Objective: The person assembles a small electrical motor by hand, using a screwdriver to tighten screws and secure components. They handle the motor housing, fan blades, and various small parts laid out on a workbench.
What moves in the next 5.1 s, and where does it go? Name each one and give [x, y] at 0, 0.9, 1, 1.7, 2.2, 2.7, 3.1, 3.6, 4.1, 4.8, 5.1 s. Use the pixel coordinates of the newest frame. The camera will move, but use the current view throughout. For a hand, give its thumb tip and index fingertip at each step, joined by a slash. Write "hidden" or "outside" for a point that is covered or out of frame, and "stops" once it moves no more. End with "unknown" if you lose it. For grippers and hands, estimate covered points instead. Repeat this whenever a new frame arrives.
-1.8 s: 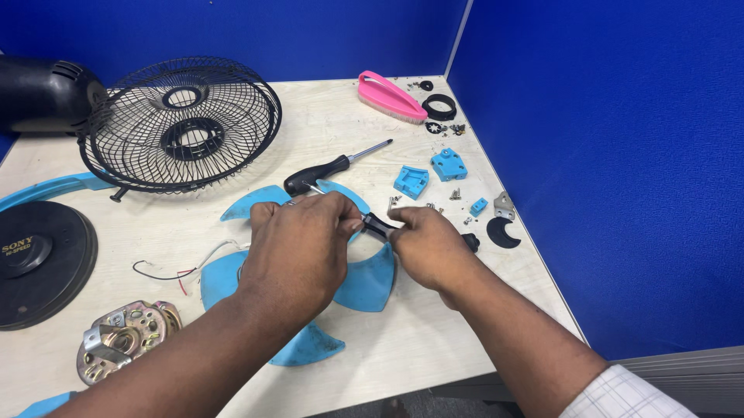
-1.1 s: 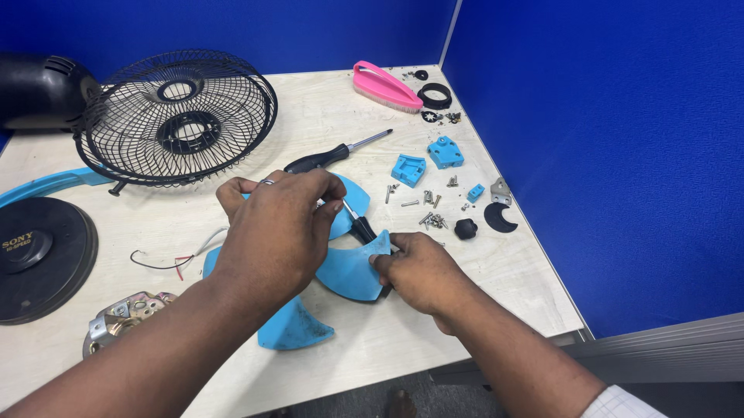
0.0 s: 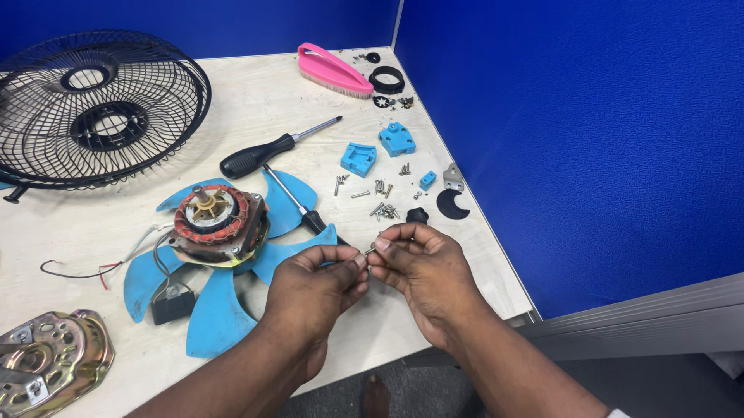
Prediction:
long silver bolt: [369, 251] [360, 272] hidden hidden hidden hidden [348, 290] [355, 270] [356, 272] [352, 263] [352, 263]
left hand: [360, 256]/[360, 260] [355, 279]/[358, 279] [353, 278]/[355, 280] [341, 269]/[348, 286] [353, 261]/[360, 267] [349, 272]/[353, 289] [345, 279]/[350, 293] [343, 270]/[356, 268] [349, 272]/[359, 276] [343, 262]/[354, 263] [345, 256]/[354, 258]
right hand: [385, 242]/[382, 238] [355, 251]/[358, 282] [352, 256]/[364, 289] [352, 266]/[356, 291] [363, 250]/[361, 301] [362, 256]/[365, 306] [351, 296]/[348, 292] [365, 277]/[375, 257] [364, 266]/[371, 261] [362, 265]/[364, 280] [356, 270]/[355, 286]

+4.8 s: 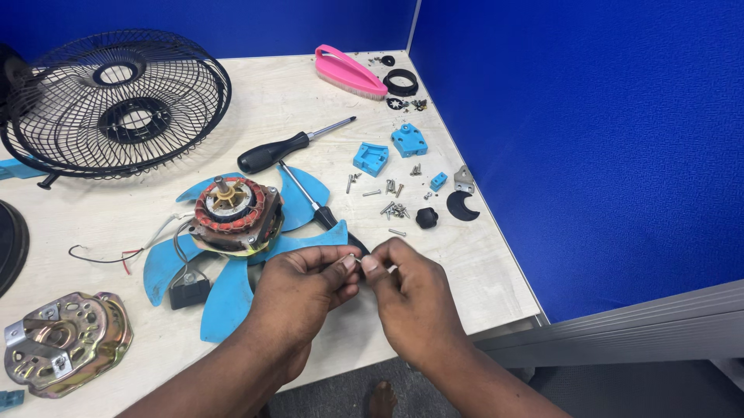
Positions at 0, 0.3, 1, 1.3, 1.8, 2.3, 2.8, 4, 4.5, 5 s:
large black-handled screwdriver: [324, 217] [324, 217] [324, 217] [324, 217] [324, 217] [324, 217] [324, 217] [342, 213] [268, 190] [296, 132]
electric motor with red windings: [234, 214] [234, 214] [234, 214] [234, 214] [234, 214] [234, 214] [234, 214] [230, 232] [230, 237] [224, 241]
blue five-blade fan propeller: [243, 245] [243, 245] [243, 245] [243, 245] [243, 245] [243, 245] [238, 249] [248, 261] stops
long silver bolt: [358, 260] [358, 260] [382, 264] [391, 265] [405, 267] hidden hidden hidden hidden [407, 269]
left hand: [349, 259]/[360, 260] [351, 252]/[360, 256] [356, 254]/[351, 267] [362, 257]/[355, 266] [350, 262]/[350, 265] [335, 256]/[335, 256] [220, 255]/[219, 263] [242, 243]/[204, 207] [245, 258]/[213, 210] [240, 276]/[190, 219]
right hand: [367, 262]/[369, 277] [362, 267]/[360, 282] [374, 257]/[361, 272] [382, 264]/[371, 279] [397, 280]/[410, 263] [417, 257]/[420, 253] [344, 256]/[354, 237] [366, 252]/[376, 231] [333, 195]/[333, 176] [378, 106]/[395, 84]

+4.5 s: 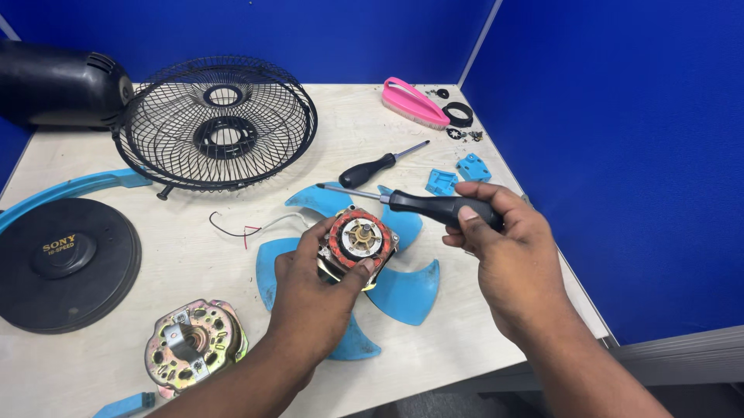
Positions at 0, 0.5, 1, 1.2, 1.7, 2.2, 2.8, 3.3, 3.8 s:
large black-handled screwdriver: [409, 203] [450, 153] [465, 162] [479, 164] [467, 158] [454, 155] [459, 151] [455, 153] [446, 150]
left hand: [372, 265]/[333, 220] [367, 282]/[314, 227] [356, 307]/[312, 256] [388, 289]/[335, 191] [404, 274]/[355, 218] [407, 266]/[358, 207] stops
right hand: [463, 210]/[455, 194] [530, 132]/[542, 114] [537, 130]/[552, 106] [542, 122]/[555, 93] [528, 118]/[538, 79] [507, 112]/[517, 72] [514, 109]/[525, 71] [508, 113]/[520, 74] [491, 110]/[502, 54]

